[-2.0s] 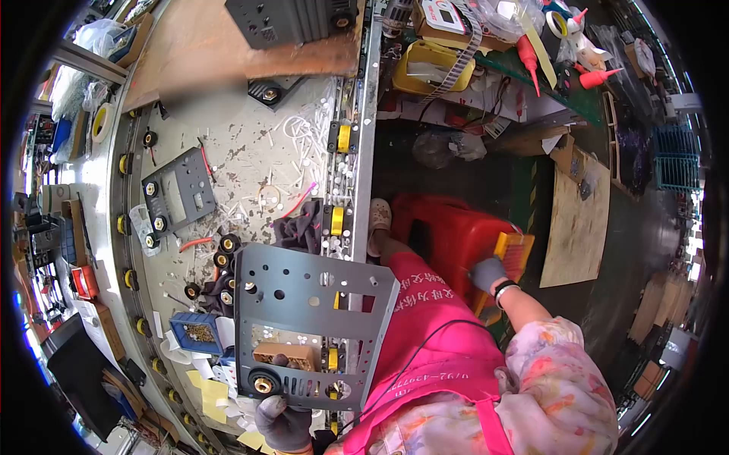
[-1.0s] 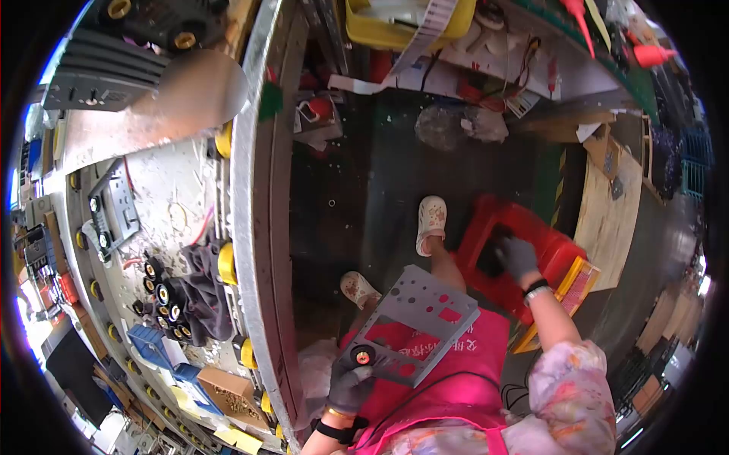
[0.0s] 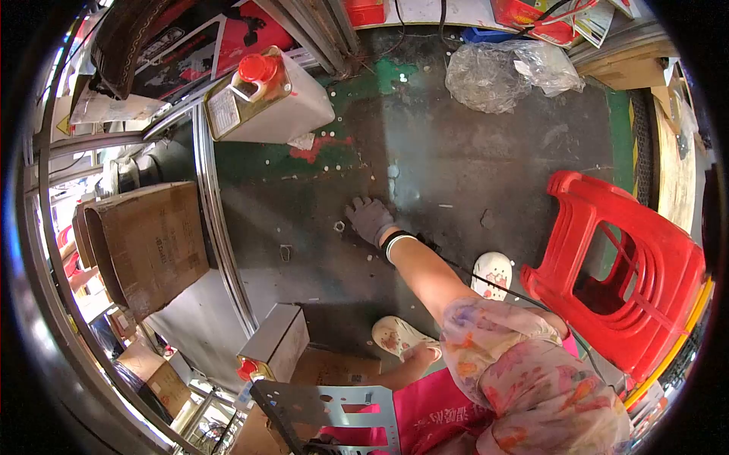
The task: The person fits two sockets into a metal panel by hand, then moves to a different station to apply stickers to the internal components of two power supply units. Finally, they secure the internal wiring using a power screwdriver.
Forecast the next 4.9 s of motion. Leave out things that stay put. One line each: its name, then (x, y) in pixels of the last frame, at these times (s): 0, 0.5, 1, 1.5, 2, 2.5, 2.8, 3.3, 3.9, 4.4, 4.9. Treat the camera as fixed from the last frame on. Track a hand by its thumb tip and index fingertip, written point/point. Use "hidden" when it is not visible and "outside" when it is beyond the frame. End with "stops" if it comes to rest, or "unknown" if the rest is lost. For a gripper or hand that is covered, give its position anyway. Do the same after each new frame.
gray perforated metal panel: (330, 419) (343, 401) (373, 413) outside hidden hidden hidden hidden hidden outside outside
black socket with brass center: outside outside (342, 448) outside hidden hidden hidden hidden hidden outside outside
silver hex nut: (339, 226) (343, 219) (348, 211) (379, 440) hidden hidden hidden hidden hidden outside outside
right hand: (356, 224)/(351, 208) (339, 222)/(339, 217) (346, 207)/(343, 203) (645, 354)/(653, 325) unknown

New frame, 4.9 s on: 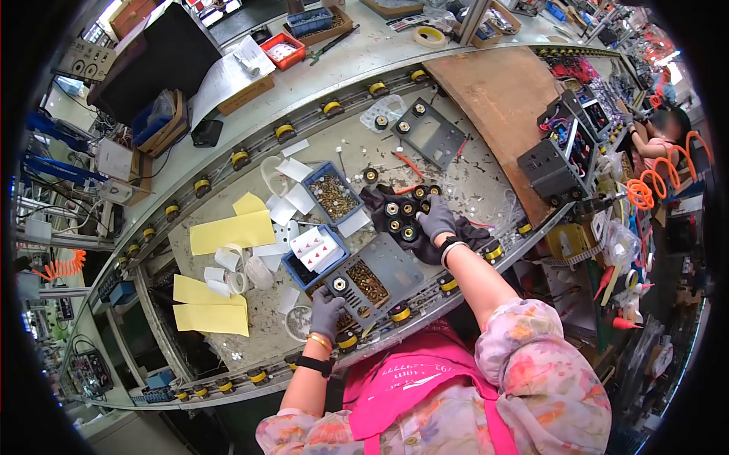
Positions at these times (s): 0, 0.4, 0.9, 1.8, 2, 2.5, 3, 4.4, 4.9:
gray perforated metal panel: (376, 279) (377, 277) (372, 279) (372, 279) (372, 279) (372, 279) (368, 284) (386, 295) (387, 296)
black socket with brass center: (339, 284) (341, 283) (340, 285) (340, 285) (340, 285) (340, 285) (337, 286) (358, 282) (358, 284)
black socket with brass center: (426, 206) (440, 211) (448, 266) (422, 293) (411, 307) (396, 338) (344, 347) (374, 320) (375, 322)
silver hex nut: (339, 283) (341, 282) (340, 285) (340, 285) (340, 285) (340, 285) (337, 286) (358, 281) (358, 282)
left hand: (341, 299)/(332, 288) (356, 306)/(339, 288) (449, 272)/(441, 259) (392, 289)/(415, 280) (379, 302)/(411, 295) (378, 323)/(395, 317) (326, 344)/(337, 339) (361, 312)/(372, 312) (362, 314)/(374, 312)
right hand: (418, 214)/(431, 198) (431, 218)/(440, 202) (451, 268)/(452, 243) (437, 314)/(433, 264) (431, 304)/(423, 249) (410, 343)/(400, 331) (356, 299)/(353, 294) (376, 304)/(370, 296) (376, 308)/(371, 301)

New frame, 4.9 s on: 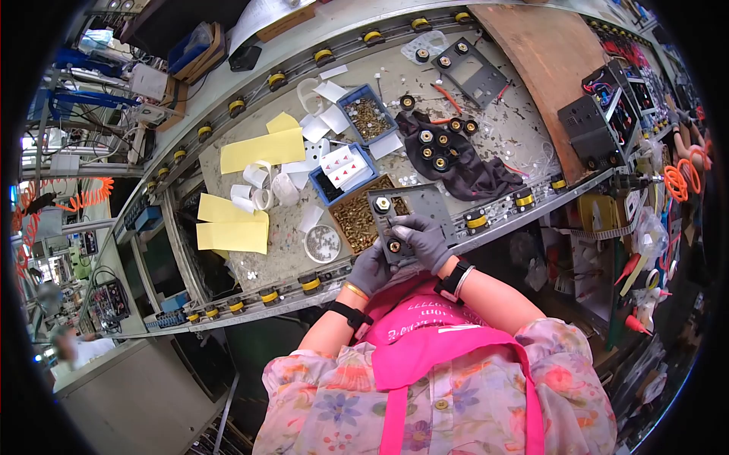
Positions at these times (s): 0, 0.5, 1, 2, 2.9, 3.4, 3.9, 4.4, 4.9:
gray perforated metal panel: (410, 220) (414, 221) (423, 207) (403, 193) (249, 257) (264, 259) (318, 234) (363, 230) (375, 234)
black socket with brass center: (383, 205) (381, 206) (383, 197) (361, 180) (232, 285) (254, 260) (308, 211) (345, 202) (353, 198)
black socket with brass center: (394, 246) (399, 246) (400, 239) (347, 287) (252, 315) (247, 322) (275, 330) (314, 329) (328, 330)
silver hex nut: (383, 204) (381, 204) (383, 196) (360, 179) (232, 285) (254, 260) (307, 211) (343, 202) (351, 198)
silver hex nut: hidden hidden hidden hidden hidden hidden (339, 278) (368, 279) (380, 273)
left hand: (382, 236)/(395, 235) (382, 235)/(395, 230) (398, 254)/(404, 239) (392, 265)/(403, 234) (284, 321)/(274, 294) (299, 314)/(293, 287) (342, 295)/(348, 264) (376, 290)/(381, 265) (384, 290)/(391, 262)
right hand: (397, 230)/(393, 222) (397, 230)/(392, 223) (407, 249)/(403, 239) (409, 253)/(384, 226) (386, 213)/(373, 208) (386, 208)/(378, 201) (349, 270)/(327, 264) (379, 283)/(358, 267) (396, 282)/(377, 262)

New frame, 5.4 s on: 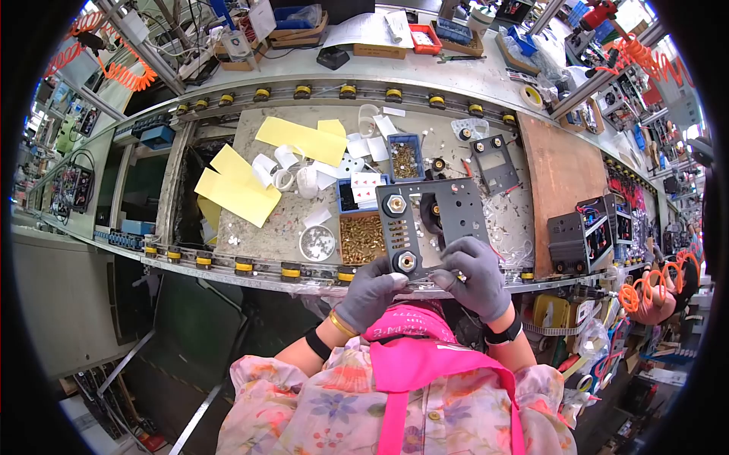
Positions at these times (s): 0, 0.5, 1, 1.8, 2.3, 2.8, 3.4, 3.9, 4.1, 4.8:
red plastic stool: hidden hidden hidden hidden hidden hidden hidden (441, 422) (433, 425) (453, 433)
gray perforated metal panel: (433, 223) (437, 224) (439, 222) (463, 205) (478, 221) (511, 168) (506, 171) stops
black socket with brass center: (395, 205) (400, 205) (406, 206) (491, 233) (493, 226) (500, 207) (506, 190) stops
black socket with brass center: (406, 262) (407, 262) (404, 261) (438, 259) (471, 254) (481, 147) stops
left hand: (402, 278)/(412, 259) (402, 277)/(412, 260) (409, 278)/(412, 262) (444, 279)/(436, 244) (422, 283)/(418, 264) (423, 287)/(415, 273) (439, 285)/(441, 270) (423, 322)/(429, 309) (450, 336)/(459, 325) (534, 318)/(531, 312)
right hand: (436, 279)/(436, 253) (421, 272)/(418, 243) (415, 270)/(426, 249) (485, 248)/(491, 221) (489, 240)/(500, 221) (504, 183)/(499, 174) (502, 246)/(504, 235) (428, 388)/(425, 386) (401, 409)/(399, 407) (447, 404)/(448, 399)

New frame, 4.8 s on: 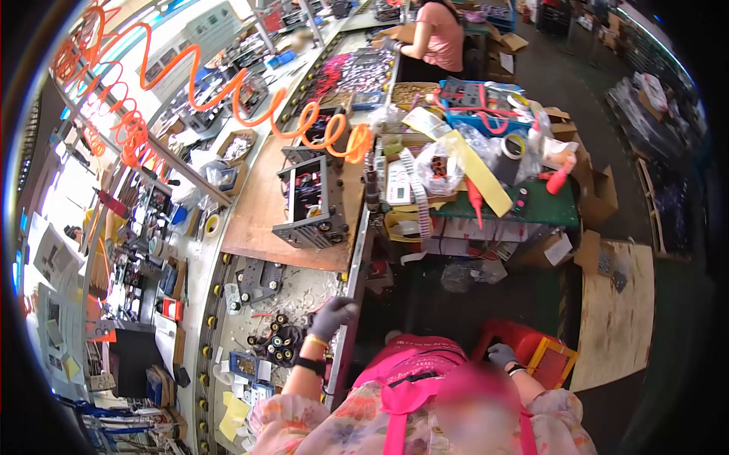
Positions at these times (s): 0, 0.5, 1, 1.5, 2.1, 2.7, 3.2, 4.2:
red plastic stool: (527, 353) (501, 326) hidden hidden hidden hidden hidden hidden
large brown wooden board: (290, 205) (300, 208) (297, 232) (283, 287) stops
open gray power supply unit: (310, 201) (310, 201) (303, 240) (270, 327) (263, 336) (228, 308) (232, 299) (232, 299)
open gray power supply unit: (319, 134) (319, 134) (303, 162) (268, 233) (282, 244) (290, 271) (268, 329) (253, 321)
white sheet of red triangle stickers: (261, 398) (261, 398) (261, 398) (261, 398) (261, 398) (261, 398) (259, 395) (245, 382)
left hand: (355, 308)/(355, 304) (316, 257)/(319, 265) (306, 294)/(307, 299) (263, 380)/(269, 380) (267, 371)/(253, 381) (220, 336)/(209, 344) (237, 397)/(238, 401) (239, 386)/(224, 382)
right hand: (490, 355)/(488, 350) (461, 319)/(461, 313) (427, 297)/(427, 294) (344, 271)/(337, 271) (296, 281)/(277, 274) (312, 314)/(301, 307) (277, 367)/(268, 365) (267, 355)/(258, 352)

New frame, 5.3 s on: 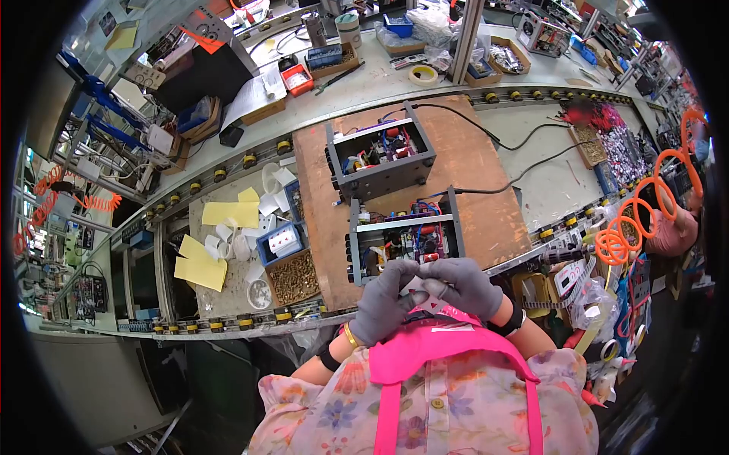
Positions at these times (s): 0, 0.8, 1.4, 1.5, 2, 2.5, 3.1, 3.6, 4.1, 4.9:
white sheet of red triangle stickers: (424, 292) (393, 272) (397, 265) (396, 264) (392, 250) (379, 215) (379, 240) (375, 227) (398, 248) (401, 255)
small red triangle sticker: hidden hidden hidden hidden (418, 245) (393, 202) (402, 141) stops
left hand: (424, 294)/(414, 266) (390, 279)/(385, 258) (390, 271)/(381, 251) (390, 270)/(381, 250) (386, 257)/(377, 243) (379, 221)/(365, 202) (372, 238)/(365, 223) (368, 237)/(360, 217) (397, 253)/(390, 240) (406, 277)/(396, 249)
right hand: (427, 284)/(424, 274) (431, 265)/(433, 260) (406, 271)/(402, 255) (405, 271)/(404, 259) (405, 254)/(414, 243) (405, 209)/(398, 205) (399, 142)/(401, 139) (398, 159)/(389, 146) (408, 249)/(411, 242) (410, 298)/(415, 289)

